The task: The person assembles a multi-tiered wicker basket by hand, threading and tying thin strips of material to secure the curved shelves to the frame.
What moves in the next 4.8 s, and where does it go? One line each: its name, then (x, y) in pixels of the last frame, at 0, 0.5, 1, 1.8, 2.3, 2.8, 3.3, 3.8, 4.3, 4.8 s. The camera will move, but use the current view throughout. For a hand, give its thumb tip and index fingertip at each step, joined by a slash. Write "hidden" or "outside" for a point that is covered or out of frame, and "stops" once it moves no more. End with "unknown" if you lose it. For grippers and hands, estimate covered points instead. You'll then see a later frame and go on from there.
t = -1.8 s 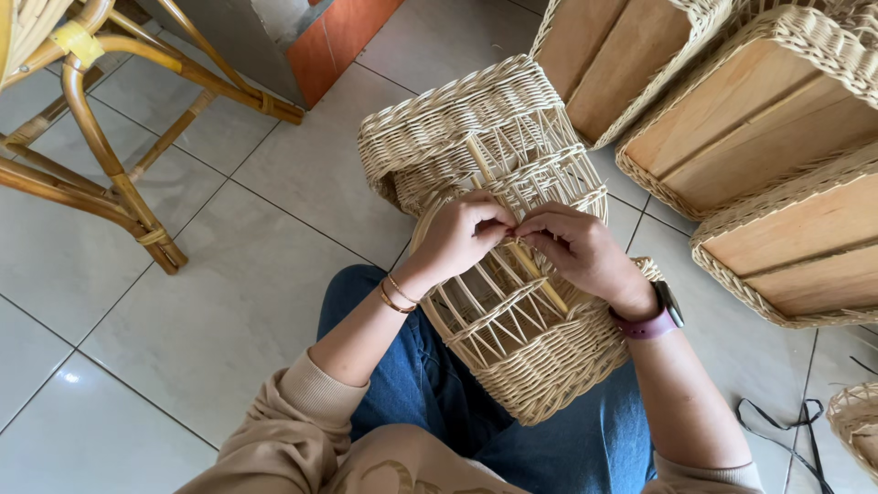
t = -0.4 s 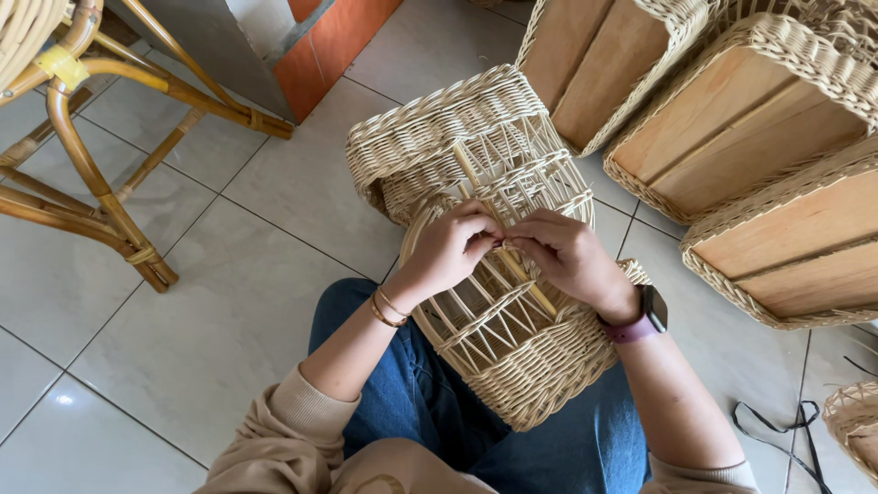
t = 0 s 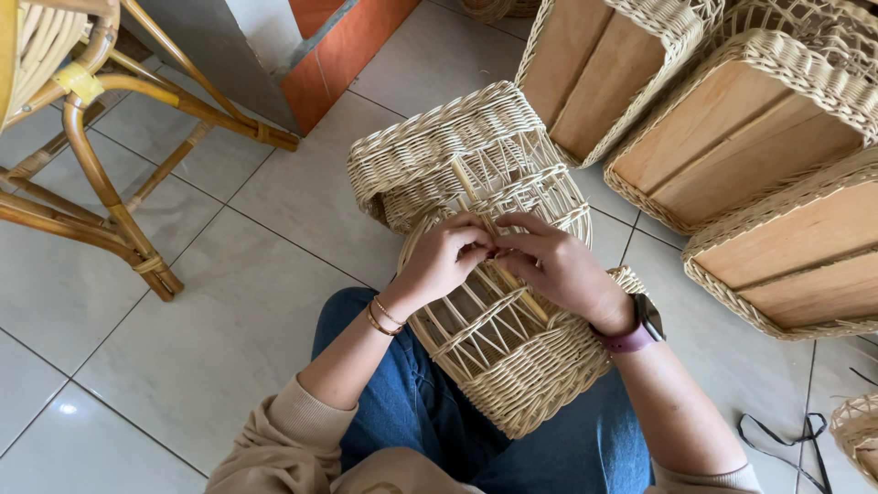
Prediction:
small wicker basket with curved hood: (510, 332) (509, 335) (508, 335) (510, 341) (502, 341) (504, 341) (507, 341) (506, 340) (514, 338) (528, 329)
large nested wicker baskets with curved hoods: (464, 172) (463, 171) (462, 172) (457, 174) (446, 177) stops
right hand: (497, 261)/(493, 244) (498, 265)/(495, 258) (495, 264)/(494, 261) (503, 267)/(496, 266) (492, 269)/(490, 265) (496, 272)/(491, 267) (500, 264)/(493, 259) (486, 267)/(488, 257) (503, 262)/(503, 257) (520, 263)/(520, 260)

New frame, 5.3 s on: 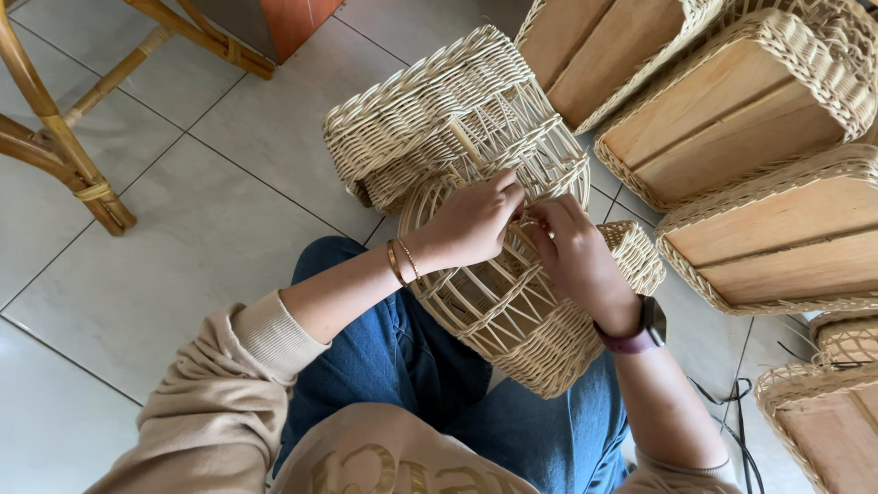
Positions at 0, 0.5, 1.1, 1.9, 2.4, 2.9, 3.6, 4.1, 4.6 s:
small wicker basket with curved hood: (527, 290) (519, 294) (573, 271) (569, 269) (573, 268) (570, 261) stops
large nested wicker baskets with curved hoods: (453, 128) (445, 130) (482, 143) (459, 151) stops
short thin rattan tie strip: hidden (510, 225) hidden hidden hidden hidden hidden (552, 206) (548, 204)
left hand: (497, 214)/(512, 203) (488, 224)/(504, 211) (580, 214)/(578, 212) (543, 211)/(547, 214) (549, 223)/(548, 214) (539, 215)/(544, 204) (544, 235)/(545, 208) (523, 199)/(536, 192) (523, 202)/(534, 201)
right hand: (527, 225)/(528, 217) (513, 226)/(516, 226) (592, 214)/(594, 218) (569, 218)/(567, 220) (560, 224)/(562, 223) (560, 214)/(562, 215) (557, 223)/(558, 221) (566, 223)/(562, 210) (554, 205)/(554, 205)

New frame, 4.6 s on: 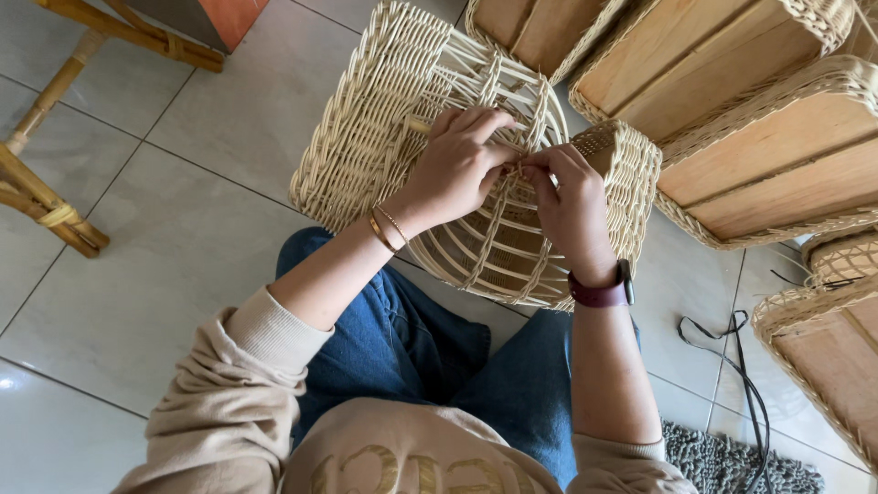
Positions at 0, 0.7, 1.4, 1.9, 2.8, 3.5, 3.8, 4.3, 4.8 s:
small wicker basket with curved hood: (546, 224) (551, 220) (558, 235) (553, 231) (557, 233) (559, 236) (560, 238) (552, 234) (546, 230)
large nested wicker baskets with curved hoods: (423, 119) (429, 120) (429, 128) (424, 126) (426, 128) (427, 132) (428, 136) (421, 128) (420, 125)
short thin rattan tie strip: (519, 165) (525, 171) (531, 173) (523, 170) (540, 174) (539, 173) (542, 167) (533, 167) (535, 160)
left hand: (494, 166)/(505, 164) (512, 175)/(519, 164) (525, 188)/(525, 172) (526, 186)/(525, 154) (525, 189)/(522, 171) (524, 189)/(518, 174) (525, 194)/(520, 179) (529, 177)/(520, 174) (516, 156)/(514, 153)
right hand: (525, 165)/(525, 165) (537, 168)/(536, 172) (535, 183)/(547, 182) (546, 153)/(540, 168) (551, 165)/(565, 195) (553, 166)/(552, 165) (545, 159)/(548, 162) (537, 159)/(540, 182) (554, 151)/(553, 166)

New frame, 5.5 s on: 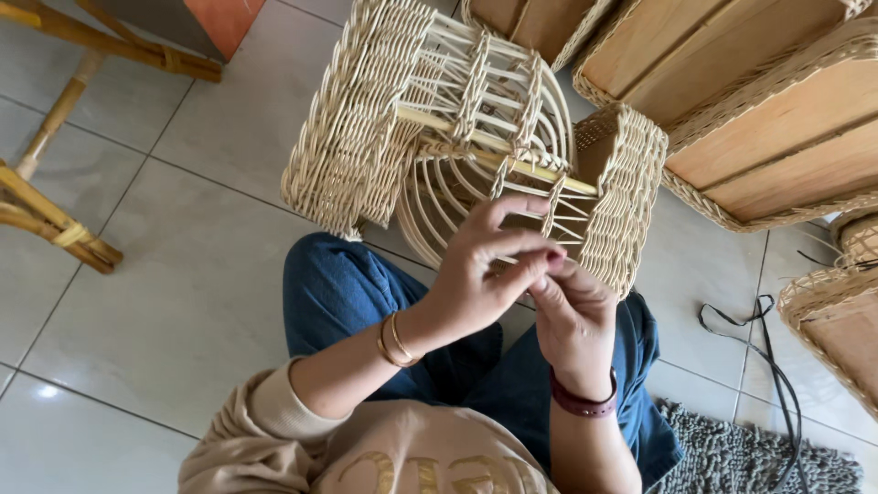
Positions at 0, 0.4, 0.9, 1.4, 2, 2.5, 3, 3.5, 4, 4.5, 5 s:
small wicker basket with curved hood: (549, 206) (549, 210) (564, 215) (551, 212) (567, 219) (547, 219) (544, 216) (540, 217) (540, 220) (531, 219) (532, 212)
large nested wicker baskets with curved hoods: (418, 113) (427, 116) (441, 124) (436, 131) (470, 134) (442, 129) (442, 128) (452, 132) (442, 134) (424, 128) (434, 118)
short thin rattan tie strip: (556, 263) (570, 178) (531, 191) (528, 206) (546, 204) (531, 210) (524, 212) (500, 222) (503, 228) (509, 229) (601, 231)
left hand: (550, 254)/(554, 254) (528, 165)/(512, 149) (510, 158)/(519, 150) (510, 132)/(509, 151) (501, 177)/(508, 179) (468, 194)/(479, 183) (486, 161)/(501, 170) (492, 205)/(497, 209) (494, 174)/(507, 171) (478, 145)/(474, 155) (462, 156)/(485, 158)
right hand: (536, 272)/(525, 266) (573, 181)/(567, 192) (522, 194)/(519, 197) (520, 212)/(517, 215) (538, 207)/(529, 213) (524, 214)/(519, 223) (518, 219)/(514, 225) (498, 226)/(496, 227) (500, 230)/(495, 234) (502, 232)/(498, 236) (650, 240)/(622, 247)

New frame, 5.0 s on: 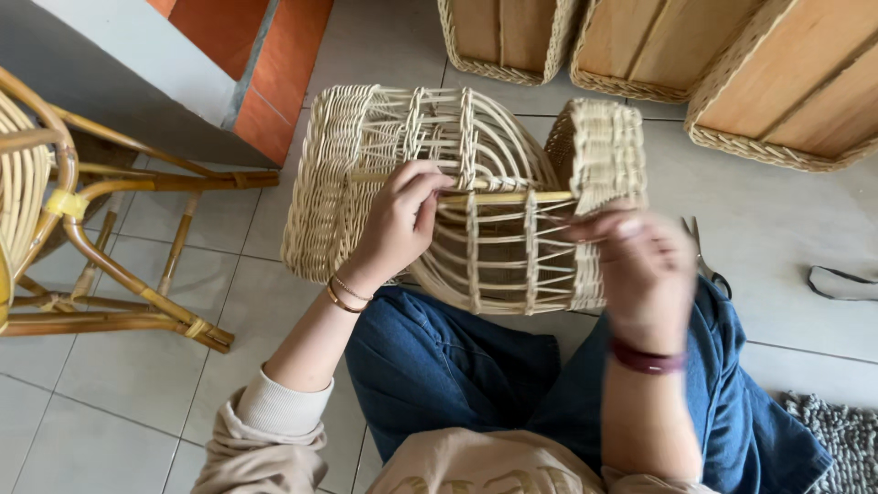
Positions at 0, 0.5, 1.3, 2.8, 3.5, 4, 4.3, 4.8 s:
small wicker basket with curved hood: (528, 220) (568, 206) (598, 224) (600, 204) (509, 148) (512, 140) (555, 116) (563, 47)
large nested wicker baskets with curved hoods: (384, 172) (366, 174) (366, 174) (374, 158) (382, 193) (385, 187) (387, 178) (449, 224)
short thin rattan tie strip: (562, 224) (751, 222) hidden (762, 244) stops
left hand: (432, 192)/(451, 187) (409, 223)/(404, 196) (488, 298)/(475, 233) (371, 218)/(367, 236) (394, 219)/(393, 208) (484, 253)/(463, 239) (495, 193)/(462, 192) (558, 193)/(535, 205)
right hand: (621, 219)/(597, 232) (760, 207)/(751, 220) (730, 235)/(735, 195) (519, 159)/(532, 166) (539, 245)/(541, 214) (548, 259)/(597, 206) (549, 241)/(601, 186) (662, 177)/(688, 66)

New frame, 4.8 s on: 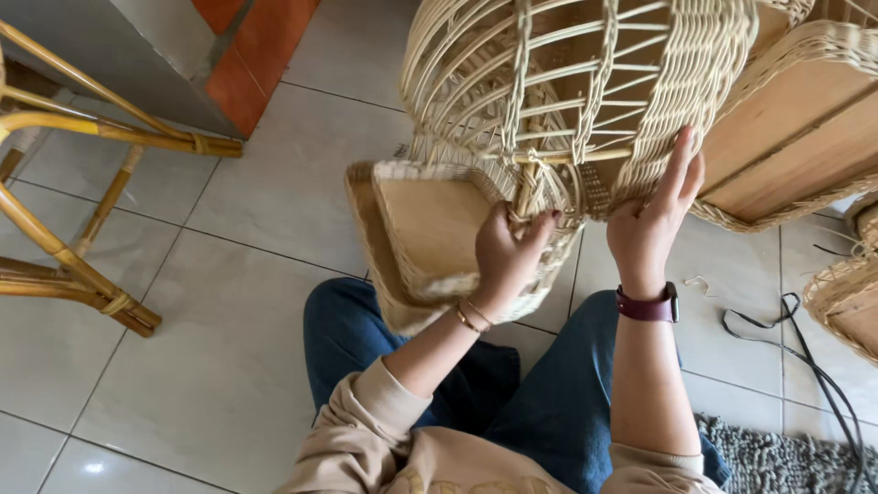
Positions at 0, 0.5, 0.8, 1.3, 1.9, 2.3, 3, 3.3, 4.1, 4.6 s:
small wicker basket with curved hood: (583, 82) (558, 112) (593, 153) (506, 142) (514, 134) (496, 133) (498, 133) (501, 132) (509, 133) (518, 135)
large nested wicker baskets with curved hoods: (460, 226) (466, 287) (470, 303) (405, 255) (409, 249) (391, 250) (393, 249) (391, 243) (412, 239) (411, 237)
left hand: (557, 213)/(531, 222) (593, 333)/(547, 275) (601, 328)/(569, 294) (538, 231)/(525, 235) (567, 207)/(552, 213) (549, 203)/(537, 208) (554, 195)/(543, 204) (548, 202)/(543, 209) (554, 203)/(550, 205) (558, 207)/(551, 219)
right hand: (647, 215)/(693, 124) (674, 240)/(703, 155) (678, 290)/(730, 223) (550, 266)/(556, 256) (552, 230)/(555, 224) (548, 213)/(545, 213) (551, 215)/(555, 206) (548, 216)/(551, 211) (554, 210)/(561, 211) (556, 213)/(560, 230)

